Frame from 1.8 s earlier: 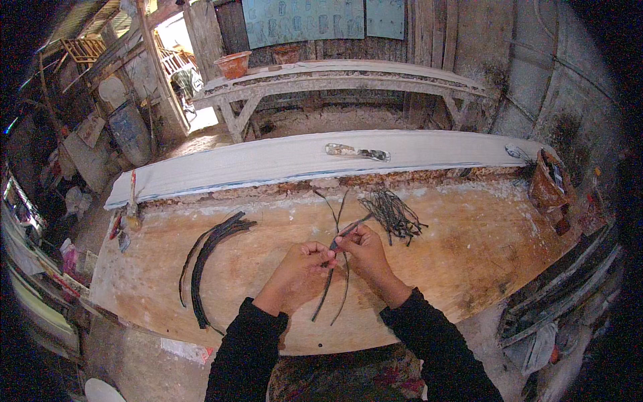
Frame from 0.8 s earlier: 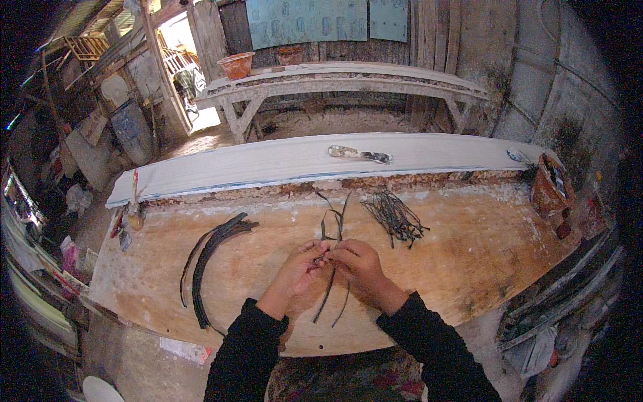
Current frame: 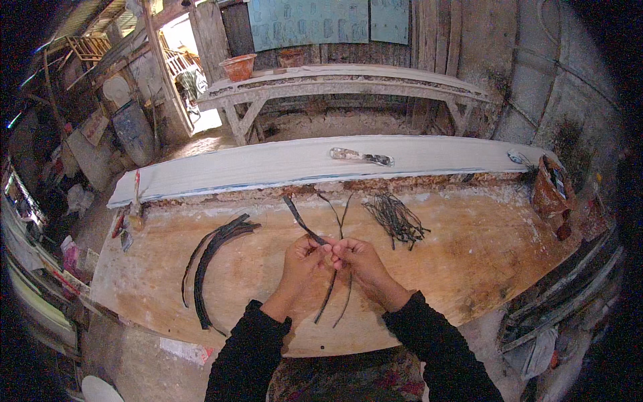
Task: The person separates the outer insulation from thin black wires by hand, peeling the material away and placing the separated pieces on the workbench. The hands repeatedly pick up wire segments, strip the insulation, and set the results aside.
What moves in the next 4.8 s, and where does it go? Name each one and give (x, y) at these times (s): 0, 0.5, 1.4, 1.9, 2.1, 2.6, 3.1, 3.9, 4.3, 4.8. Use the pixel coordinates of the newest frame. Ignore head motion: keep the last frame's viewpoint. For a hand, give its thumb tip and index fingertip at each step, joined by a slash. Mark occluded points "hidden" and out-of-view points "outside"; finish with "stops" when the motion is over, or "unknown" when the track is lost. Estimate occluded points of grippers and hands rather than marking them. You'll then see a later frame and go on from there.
thin black wire strip: (300, 221) (325, 211) (355, 230) (358, 232) (338, 244) (363, 233) (362, 230) (335, 247) stops
right hand: (335, 248)/(332, 252) (338, 245)/(335, 250) (341, 261)/(334, 251) (337, 249)/(339, 245) (338, 248)/(340, 246) (336, 252)/(336, 245) (338, 250)/(338, 245) (340, 250)/(335, 246) (339, 250)/(341, 246) (333, 252)/(335, 245)

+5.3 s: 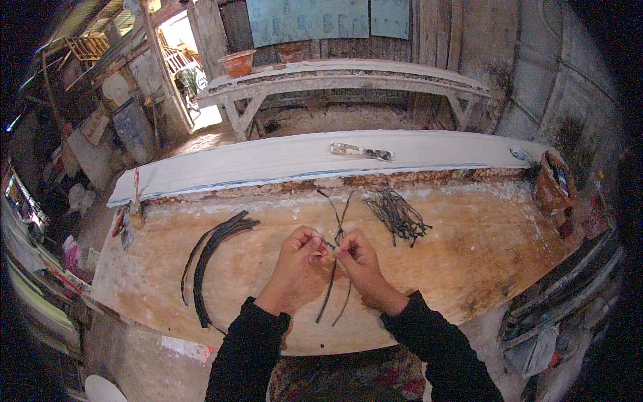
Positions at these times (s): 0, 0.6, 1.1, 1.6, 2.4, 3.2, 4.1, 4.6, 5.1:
thin black wire strip: (332, 244) (334, 241) (344, 238) (337, 232) (325, 227) (314, 242) (350, 240) (313, 250) (340, 229)
left hand: (320, 239)/(320, 238) (325, 245)/(326, 248) (335, 249)/(334, 243) (322, 243)/(322, 240) (314, 240)/(305, 222) (301, 230)/(298, 229) (334, 259)/(331, 248) (298, 231)/(294, 227) (327, 245)/(318, 229)
right hand: (336, 250)/(342, 249) (333, 253)/(338, 254) (355, 233)/(359, 224) (345, 235)/(343, 229) (341, 247)/(342, 239) (335, 252)/(329, 253) (363, 227)/(368, 226) (328, 264)/(324, 263) (347, 239)/(353, 240)

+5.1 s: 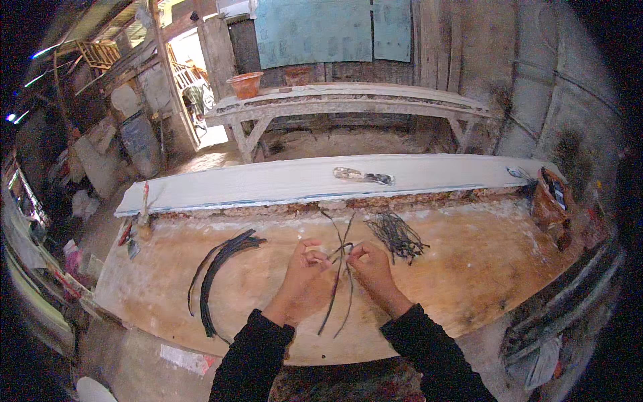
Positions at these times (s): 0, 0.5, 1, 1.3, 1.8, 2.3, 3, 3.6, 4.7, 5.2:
thin black wire strip: (341, 248) (340, 252) (317, 262) (349, 259) (343, 249) (315, 263) (358, 260) (314, 262) (353, 251) (312, 270)
left hand: (328, 263)/(320, 248) (320, 263)/(316, 262) (305, 250)/(305, 249) (336, 269)/(334, 269) (329, 262)/(325, 262) (308, 248)/(305, 249) (345, 282)/(343, 282) (300, 247)/(299, 246) (332, 270)/(329, 268) (305, 250)/(303, 251)
right hand: (347, 258)/(353, 258) (358, 247)/(361, 240) (329, 283)/(330, 280) (352, 255)/(357, 253) (367, 239)/(368, 236) (327, 287)/(326, 287) (367, 243)/(370, 243) (329, 283)/(331, 281) (369, 243)/(369, 239) (322, 295)/(319, 292)

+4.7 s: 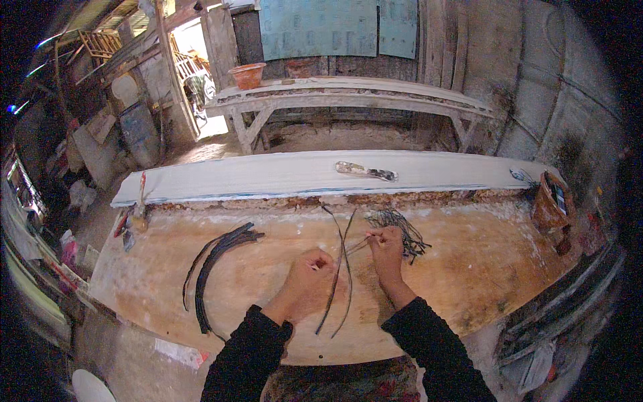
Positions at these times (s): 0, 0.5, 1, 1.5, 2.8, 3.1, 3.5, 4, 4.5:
thin black wire strip: (355, 248) (312, 266) (351, 257) (354, 251) (328, 259) (356, 264) (355, 254) (308, 263) (316, 268)
left hand: (333, 267)/(330, 265) (305, 246)/(303, 246) (336, 272)/(336, 268) (338, 269)/(334, 269) (318, 254)/(315, 253) (347, 284)/(346, 284) (343, 281)/(340, 280) (299, 243)/(296, 244) (311, 250)/(309, 247)
right hand: (370, 240)/(371, 236) (322, 293)/(319, 290) (361, 247)/(362, 247) (366, 238)/(367, 236) (340, 267)/(341, 269) (359, 249)/(362, 246) (367, 240)/(368, 237) (323, 289)/(322, 288) (325, 287)/(330, 285)

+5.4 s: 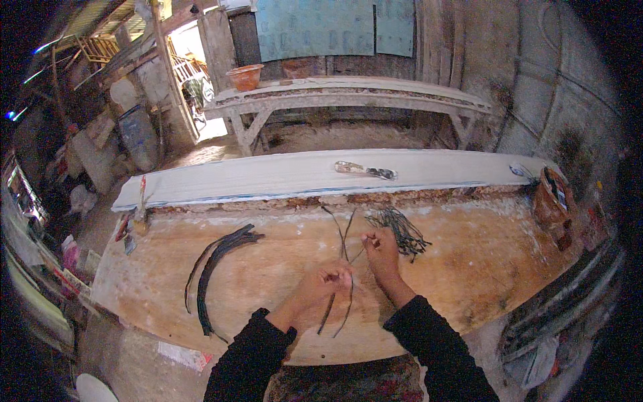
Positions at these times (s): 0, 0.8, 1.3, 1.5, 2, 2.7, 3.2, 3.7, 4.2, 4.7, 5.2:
thin black wire strip: (356, 256) (309, 262) (318, 248) (362, 252) (356, 245) (369, 234) stops
thin black wire strip: (342, 253) (342, 253) (342, 253) (342, 253) (338, 266) (333, 242) (324, 234) (331, 215) (342, 218) stops
left hand: (347, 280)/(350, 275) (289, 238)/(291, 242) (295, 242)/(296, 244) (334, 267)/(329, 265) (334, 275)/(330, 268) (296, 243)/(295, 241) (307, 249)/(308, 247) (332, 260)/(335, 259) (335, 263)/(338, 262) (338, 267)/(341, 260) (341, 269)/(341, 262)
right hand: (366, 238)/(369, 239) (327, 282)/(330, 281) (344, 263)/(347, 262) (377, 232)/(381, 231) (361, 246)/(362, 236) (373, 245)/(378, 256) (397, 219)/(393, 215) (341, 262)/(343, 261) stops

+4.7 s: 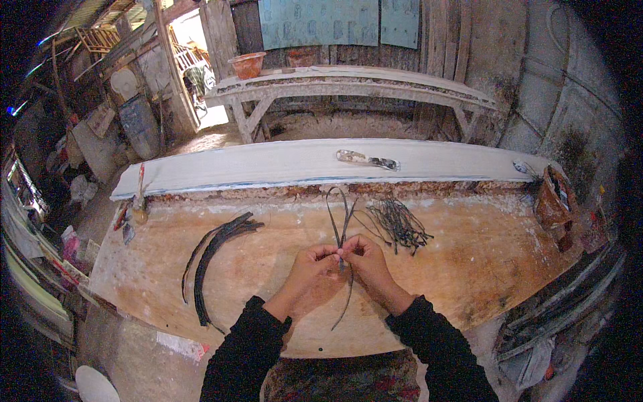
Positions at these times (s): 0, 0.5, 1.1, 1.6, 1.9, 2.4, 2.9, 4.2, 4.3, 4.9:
thin black wire strip: (344, 208) (342, 208) (320, 224) (307, 226) (304, 224) (326, 215) (344, 241) (343, 248) (342, 249) (356, 237)
left hand: (336, 258)/(340, 250) (339, 260)/(340, 253) (325, 249)/(328, 247) (324, 248)/(326, 247) (323, 246)/(323, 246) (331, 250)/(327, 249) (329, 254)/(324, 248) (333, 257)/(326, 241) (333, 256)/(321, 235) (332, 257)/(316, 231)

